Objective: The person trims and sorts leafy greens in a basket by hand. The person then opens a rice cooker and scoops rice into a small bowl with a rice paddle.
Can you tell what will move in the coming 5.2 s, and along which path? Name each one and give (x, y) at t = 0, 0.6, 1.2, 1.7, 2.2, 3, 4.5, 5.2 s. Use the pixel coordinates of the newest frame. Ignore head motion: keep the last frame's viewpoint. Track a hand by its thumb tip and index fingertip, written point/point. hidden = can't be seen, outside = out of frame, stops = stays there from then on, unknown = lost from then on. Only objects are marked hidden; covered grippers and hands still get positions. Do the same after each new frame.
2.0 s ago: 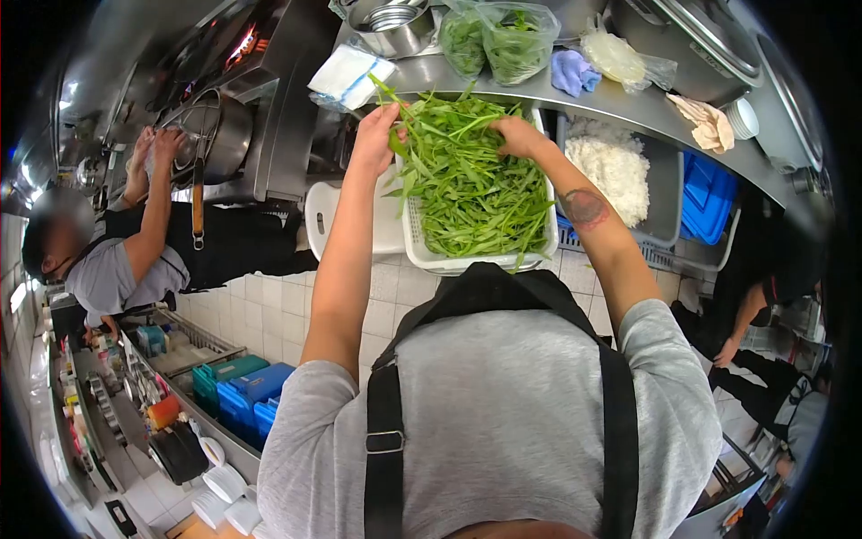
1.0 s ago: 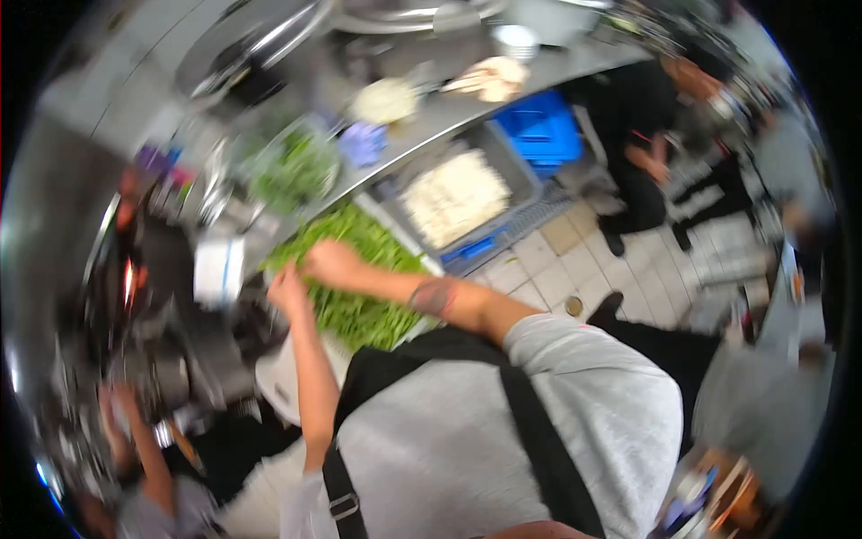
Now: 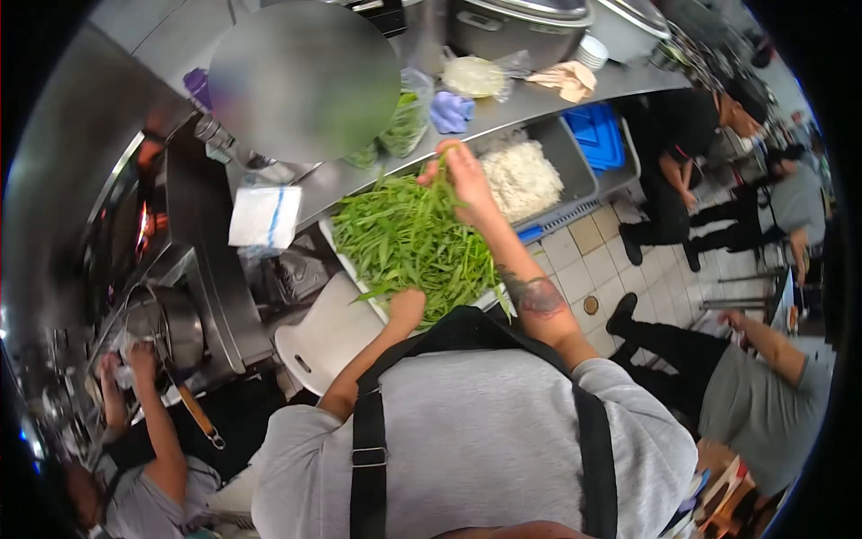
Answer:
bunch of leafy greens: (442, 186) (409, 97) (384, 101) (365, 100) hidden hidden hidden hidden
clear plastic bag of greens: (404, 119) (392, 117) (393, 113) (376, 120) (390, 115) stops
peach cloth: (566, 80) (566, 80) (566, 80) (566, 80) (560, 82) (547, 96) stops
left hand: (415, 301)/(415, 300) (400, 116)/(393, 101) (404, 108)/(403, 102) (380, 121)/(379, 116) (494, 138)/(475, 128) (555, 72)/(543, 78) unknown
right hand: (450, 152)/(436, 155) (390, 90)/(385, 98) (391, 97)/(389, 100) (385, 101)/(383, 101) (576, 79)/(572, 68) (573, 74)/(566, 67) unknown

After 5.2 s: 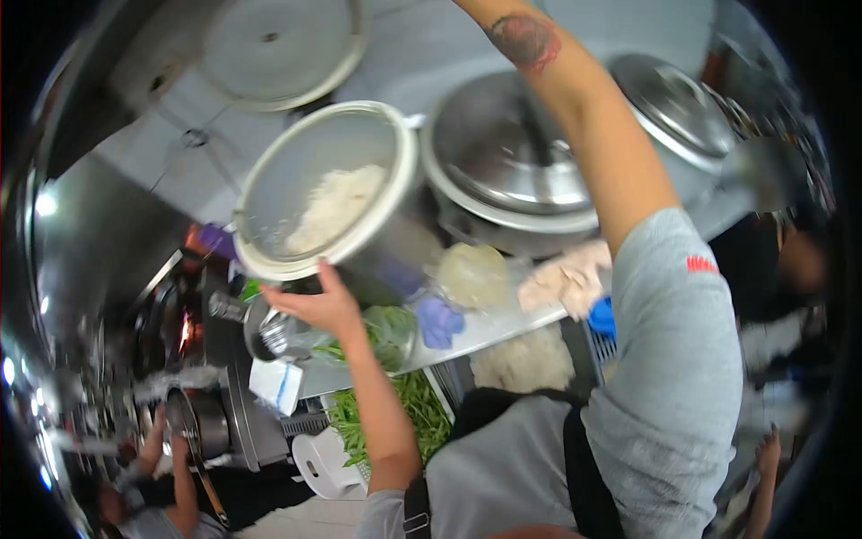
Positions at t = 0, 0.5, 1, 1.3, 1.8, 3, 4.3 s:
small white bowl: (635, 206) (635, 206) (647, 204) (593, 317) (577, 318) (588, 315) (599, 313)

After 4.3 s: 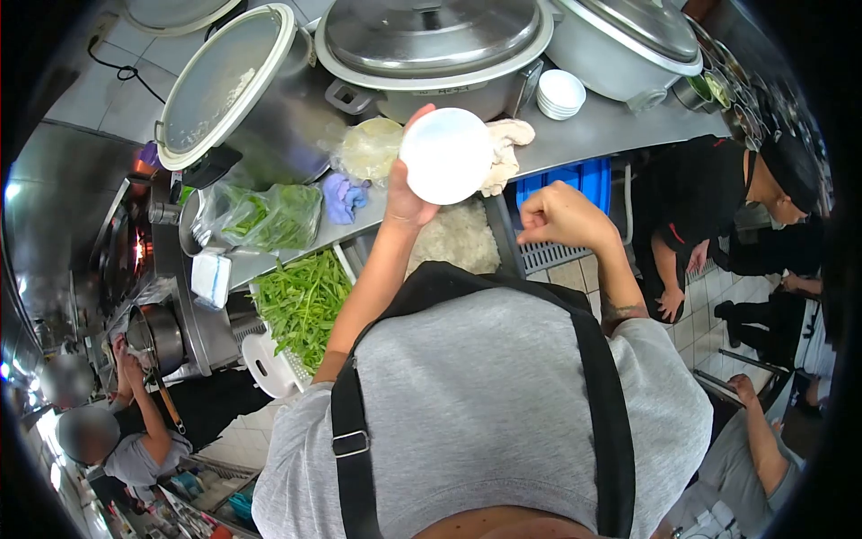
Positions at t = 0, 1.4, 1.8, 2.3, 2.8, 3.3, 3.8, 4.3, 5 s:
small white bowl: (446, 155) (284, 342) (270, 356) (144, 255) (139, 147) (137, 152) (135, 159) (180, 87) (135, 134)
white rice paddle: hidden hidden (199, 211) (125, 142) (184, 111) (247, 88) (222, 105) (178, 66) (230, 96)
left hand: (398, 163)/(435, 111) (264, 375)/(269, 339) (251, 385)/(257, 354) (128, 300)/(134, 253) (124, 166)/(132, 151) (125, 169)/(131, 158) (130, 155)/(127, 165) (155, 89)/(179, 80) (113, 164)/(129, 121)
right hand: (537, 238)/(533, 229) (181, 215)/(182, 214) (195, 201)/(195, 197) (131, 116)/(133, 110) (245, 75)/(248, 73) (263, 85)/(269, 82) (237, 90)/(245, 89) (170, 52)/(169, 49) (227, 80)/(230, 72)

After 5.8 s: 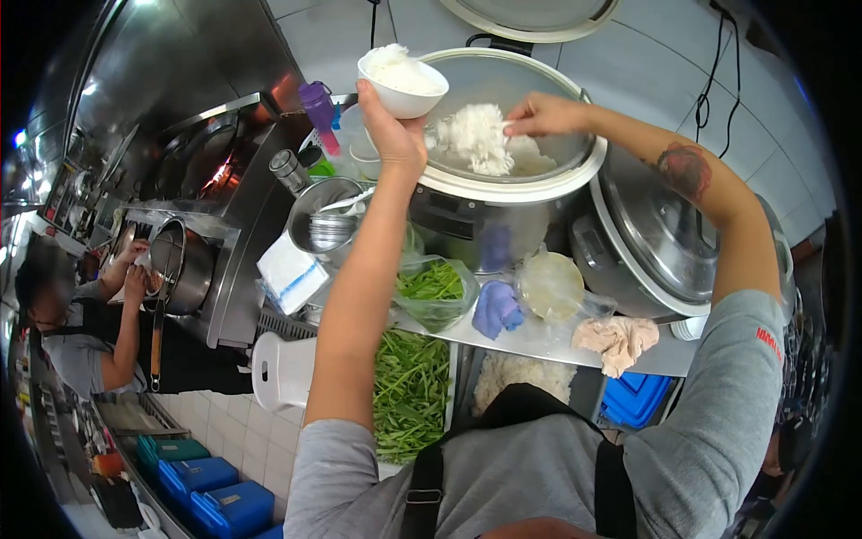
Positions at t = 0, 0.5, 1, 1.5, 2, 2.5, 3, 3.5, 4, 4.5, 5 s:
small white bowl: (403, 84) (459, 83) (443, 93) (415, 88) (406, 87) (438, 75) (434, 73) (428, 77) (424, 74) (417, 76) (414, 77)
white rice paddle: (482, 132) (484, 62) (476, 61) (468, 146) (499, 127) (465, 50) (493, 35) (453, 56) (464, 45) (457, 49) (469, 55)
left hand: (354, 85)/(380, 65) (431, 55)/(438, 74) (397, 67)/(436, 73) (354, 85)/(401, 63) (356, 83)/(385, 67) (387, 62)/(427, 57) (381, 62)/(428, 49) (383, 64)/(426, 52) (376, 67)/(409, 49) (370, 71)/(406, 48) (363, 75)/(396, 50)
right hand: (506, 133)/(514, 141) (528, 93)/(522, 84) (531, 80)/(507, 65) (494, 172)/(493, 169) (521, 125)/(530, 131) (505, 87)/(493, 63) (519, 65)/(508, 50) (503, 84)/(492, 71) (483, 105)/(470, 83) (494, 108)/(480, 80) (470, 119)/(470, 100)

